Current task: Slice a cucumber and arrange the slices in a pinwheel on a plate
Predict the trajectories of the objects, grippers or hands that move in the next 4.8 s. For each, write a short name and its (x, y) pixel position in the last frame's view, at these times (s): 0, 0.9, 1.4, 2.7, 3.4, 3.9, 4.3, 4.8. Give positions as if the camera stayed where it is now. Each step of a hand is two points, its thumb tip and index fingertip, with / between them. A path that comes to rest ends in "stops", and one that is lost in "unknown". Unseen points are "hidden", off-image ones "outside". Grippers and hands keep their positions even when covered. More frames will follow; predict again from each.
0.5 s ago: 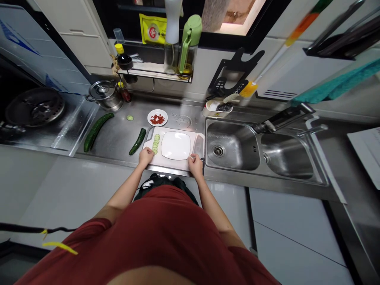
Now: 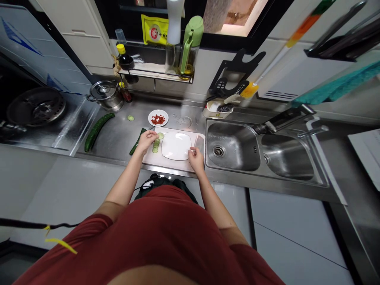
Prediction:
thin cucumber slice: (160, 136) (176, 132) (177, 130) (179, 126) (177, 140) stops
left hand: (159, 137)/(156, 135) (173, 129)/(171, 127) (177, 126)/(179, 127) (180, 128)/(178, 120) (175, 138)/(176, 134) stops
right hand: (190, 151)/(189, 150) (179, 128)/(179, 131) (181, 128)/(180, 131) (183, 130)/(182, 132) (180, 140)/(179, 141) (180, 140)/(181, 139) (178, 143)/(177, 140) (178, 141)/(177, 139)

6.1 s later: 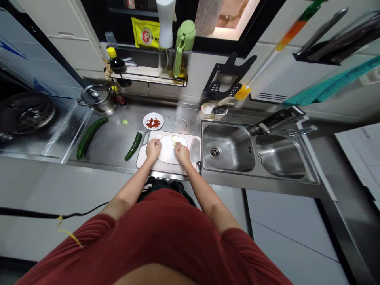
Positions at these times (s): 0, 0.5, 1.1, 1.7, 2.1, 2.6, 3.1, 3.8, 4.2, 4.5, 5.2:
thin cucumber slice: hidden (151, 153) (151, 153) (150, 155) (151, 152) (165, 143) (169, 138) (169, 136) (169, 135) (169, 135) (173, 139)
left hand: (159, 144)/(160, 141) (151, 155)/(147, 153) (150, 155)/(148, 154) (147, 156)/(148, 153) (149, 152)/(150, 148) (164, 143)/(164, 137) (164, 134)/(171, 142) (172, 139)/(170, 129) (174, 139)/(171, 131) (173, 138)/(171, 131) (172, 141)/(171, 139)
right hand: (177, 146)/(176, 144) (179, 153)/(177, 150) (179, 153)/(178, 151) (178, 154)/(177, 151) (177, 153)/(176, 150) (167, 141)/(166, 141) (173, 136)/(173, 138) (176, 136)/(176, 138) (174, 137)/(175, 138) (174, 136)/(175, 138) (178, 139)/(177, 139)

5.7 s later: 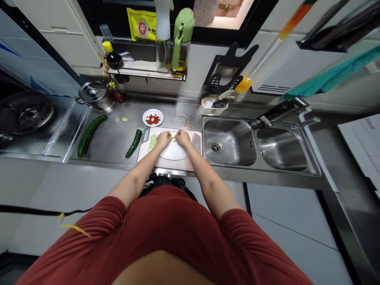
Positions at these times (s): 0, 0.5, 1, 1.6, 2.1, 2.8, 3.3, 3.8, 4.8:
left hand: (170, 138)/(171, 136) (170, 138)/(172, 135) (171, 140)/(174, 139) (172, 140)/(174, 140) (172, 140)/(174, 139) (171, 140)/(174, 140) (172, 140)/(174, 140) (169, 141)/(173, 139) (162, 144)/(165, 139)
right hand: (178, 136)/(177, 136) (177, 136)/(177, 135) (177, 135)/(178, 134) (180, 136)/(181, 134) (179, 136)/(181, 134) (179, 135)/(181, 135) (181, 135)/(181, 135) (181, 138)/(179, 137) (176, 148)/(175, 145)

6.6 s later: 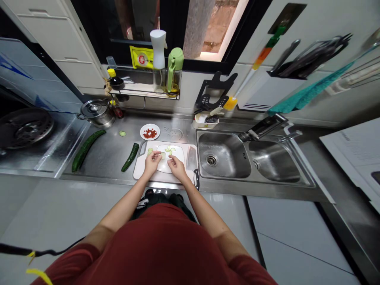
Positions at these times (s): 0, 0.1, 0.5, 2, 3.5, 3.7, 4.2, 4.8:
thin cucumber slice: (163, 155) (166, 157) (169, 157) (170, 155) (173, 156) (175, 156) (177, 156) (178, 158)
left hand: (160, 156)/(160, 153) (164, 157)/(164, 154) (168, 159)/(169, 157) (170, 157)/(169, 152) (175, 157)/(174, 152) (176, 158)/(176, 154) (176, 159)/(179, 154) (174, 163)/(179, 161)
right hand: (169, 161)/(168, 157) (168, 160)/(167, 157) (170, 159)/(170, 160) (170, 158)/(169, 158) (173, 158)/(175, 160) (176, 159)/(177, 161) (179, 160)/(179, 161) (181, 164)/(179, 161)

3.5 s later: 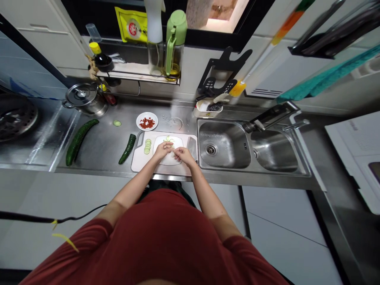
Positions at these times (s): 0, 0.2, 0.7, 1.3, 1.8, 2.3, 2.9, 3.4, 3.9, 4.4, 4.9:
left hand: (174, 149)/(173, 144) (175, 150)/(175, 145) (175, 151)/(178, 145) (173, 155)/(179, 152) stops
right hand: (173, 150)/(174, 152) (176, 151)/(177, 153) (179, 151)/(178, 152) (180, 156)/(179, 153) (180, 155)/(178, 151) (180, 154)/(178, 150) stops

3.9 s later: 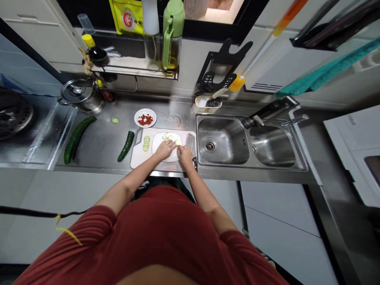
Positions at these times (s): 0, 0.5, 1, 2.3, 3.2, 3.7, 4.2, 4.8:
thin cucumber slice: (145, 148) (145, 148) (145, 148) (145, 148) (145, 147) (156, 133) (162, 137) (166, 135)
left hand: (172, 149)/(178, 146) (173, 149)/(178, 147) (173, 149)/(178, 146) (145, 150)/(141, 150) (146, 147)/(144, 147) (155, 135)/(151, 133) (163, 138)/(158, 134) (162, 131)/(167, 137)
right hand: (179, 149)/(178, 147) (178, 149)/(178, 147) (178, 148)/(178, 146) (182, 153)/(180, 150) (183, 154)/(181, 151) (177, 139)/(175, 138) (164, 133)/(164, 134) (169, 131)/(169, 134)

